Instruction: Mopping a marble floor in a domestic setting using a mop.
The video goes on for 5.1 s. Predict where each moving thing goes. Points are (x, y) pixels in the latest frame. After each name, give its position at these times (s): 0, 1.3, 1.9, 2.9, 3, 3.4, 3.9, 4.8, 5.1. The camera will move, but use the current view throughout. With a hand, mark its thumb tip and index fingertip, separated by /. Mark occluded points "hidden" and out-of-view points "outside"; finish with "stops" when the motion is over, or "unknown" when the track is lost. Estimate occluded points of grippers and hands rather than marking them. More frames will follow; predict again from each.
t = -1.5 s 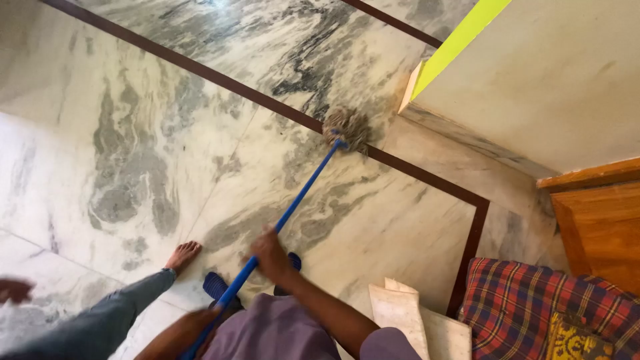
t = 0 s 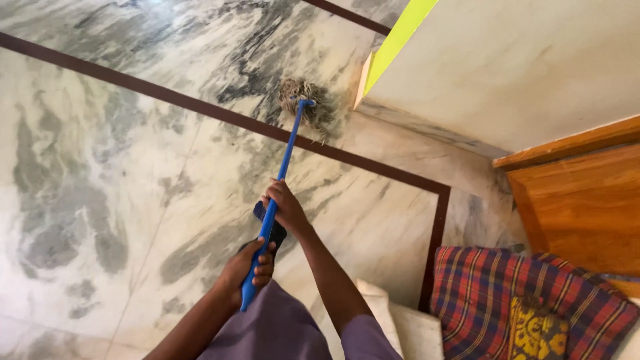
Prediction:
blue-handled string mop: (286, 161) (320, 61) (334, 9) (317, 38) (326, 35) (329, 49) (324, 62) (328, 27) (305, 70)
left hand: (261, 239)/(271, 248) (244, 95)/(254, 115) (263, 97)/(257, 111) (289, 85)/(300, 95) (308, 84)/(315, 93) (305, 109)/(314, 120) (281, 110)/(290, 122) (283, 106)/(296, 109) (268, 144)/(280, 149)
right hand: (262, 199)/(270, 200) (271, 100)/(280, 100) (283, 47)/(296, 54) (294, 83)/(298, 82) (305, 79)/(310, 75) (310, 96)/(311, 99) (294, 97)/(300, 97) (296, 74)/(303, 75) (277, 125)/(285, 124)

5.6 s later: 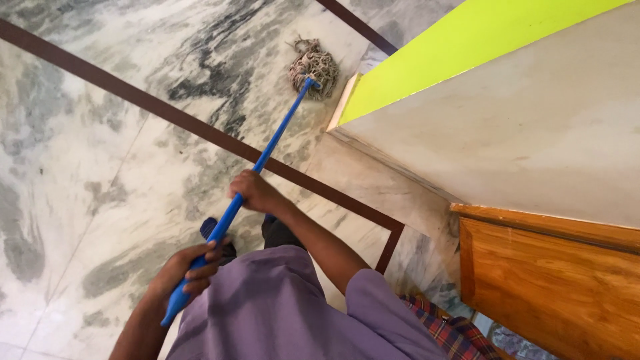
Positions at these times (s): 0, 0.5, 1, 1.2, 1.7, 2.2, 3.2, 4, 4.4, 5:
blue-handled string mop: (269, 150) (326, 108) (302, 48) (305, 12) outside outside outside outside outside outside
left hand: (208, 245)/(225, 244) (283, 186)/(290, 192) (233, 103)/(238, 115) (258, 58)/(261, 58) (138, 7)/(151, 17) outside outside outside outside outside
right hand: (228, 196)/(238, 196) (285, 156)/(291, 155) (261, 88)/(264, 86) (270, 54)/(278, 51) (175, 17)/(195, 23) outside outside outside outside outside

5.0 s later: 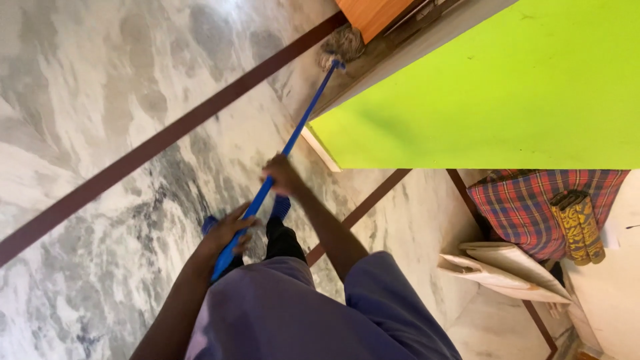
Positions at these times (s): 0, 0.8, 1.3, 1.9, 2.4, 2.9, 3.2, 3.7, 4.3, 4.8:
blue-handled string mop: (293, 139) (292, 127) (260, 161) (257, 95) (286, 63) (189, 105) (218, 75) (246, 82) (226, 68) (281, 56)
left hand: (251, 218)/(251, 202) (247, 200)/(245, 184) (179, 277)/(183, 258) (163, 146)/(171, 144) (217, 106)/(226, 103) outside/(16, 181) (82, 112)/(107, 115) (149, 139)/(162, 132) (129, 143)/(138, 138) (237, 122)/(240, 118)
right hand: (261, 183)/(271, 180) (261, 172)/(263, 169) (203, 233)/(219, 228) (200, 129)/(202, 127) (247, 97)/(252, 99) (72, 161)/(90, 158) (149, 113)/(153, 110) (187, 117)/(202, 121) (159, 116)/(175, 118) (249, 91)/(254, 84)

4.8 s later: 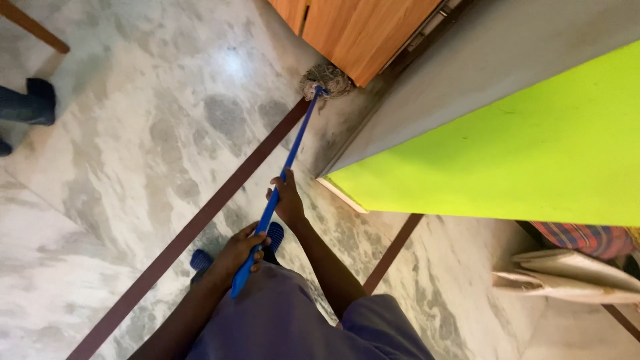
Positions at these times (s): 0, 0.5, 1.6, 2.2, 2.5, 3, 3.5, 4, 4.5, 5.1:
blue-handled string mop: (291, 158) (281, 146) (187, 164) (189, 95) (209, 53) (214, 125) (209, 143) (217, 61) (274, 121) (250, 97)
left hand: (263, 235)/(265, 224) (254, 220)/(263, 222) (181, 300)/(183, 311) (214, 190)/(213, 204) (236, 129)/(238, 136) (247, 242)/(254, 251) (253, 260)/(264, 258) (256, 134)/(259, 141) (267, 237)/(268, 243) (273, 256)/(267, 250)
right hand: (269, 191)/(272, 183) (257, 174)/(267, 165) (169, 247)/(171, 225) (194, 156)/(200, 147) (220, 105)/(221, 101) (229, 208)/(235, 191) (231, 219)/(235, 206) (235, 108)/(233, 107) (267, 195)/(269, 187) (249, 187)/(255, 180)

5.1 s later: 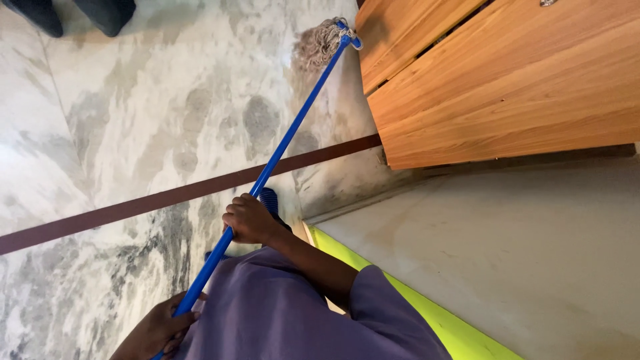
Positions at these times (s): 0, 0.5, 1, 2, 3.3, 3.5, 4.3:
blue-handled string mop: (279, 152) (238, 177) (273, 102) (250, 122) (280, 167) (274, 178) (302, 116)
left hand: (202, 315)/(203, 300) (208, 320)/(211, 321) (268, 186)/(262, 194) (202, 222)/(212, 235) unknown
right hand: (225, 232)/(234, 228) (211, 254)/(221, 248) (260, 148)/(262, 145) (217, 185)/(230, 177) (232, 257)/(241, 247) (227, 260)/(238, 249) (271, 160)/(277, 155)

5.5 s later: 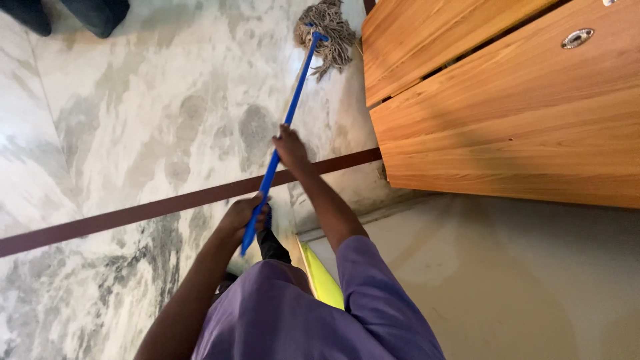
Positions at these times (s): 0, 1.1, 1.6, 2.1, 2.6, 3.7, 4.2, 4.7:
blue-handled string mop: (290, 114) (266, 117) (205, 282) outside (49, 340) outside outside outside
left hand: (260, 196)/(267, 205) (264, 207)/(273, 209) outside outside outside outside outside outside
right hand: (277, 149)/(275, 140) (268, 155)/(259, 148) outside/(216, 345) outside (130, 338)/(123, 338) outside outside outside

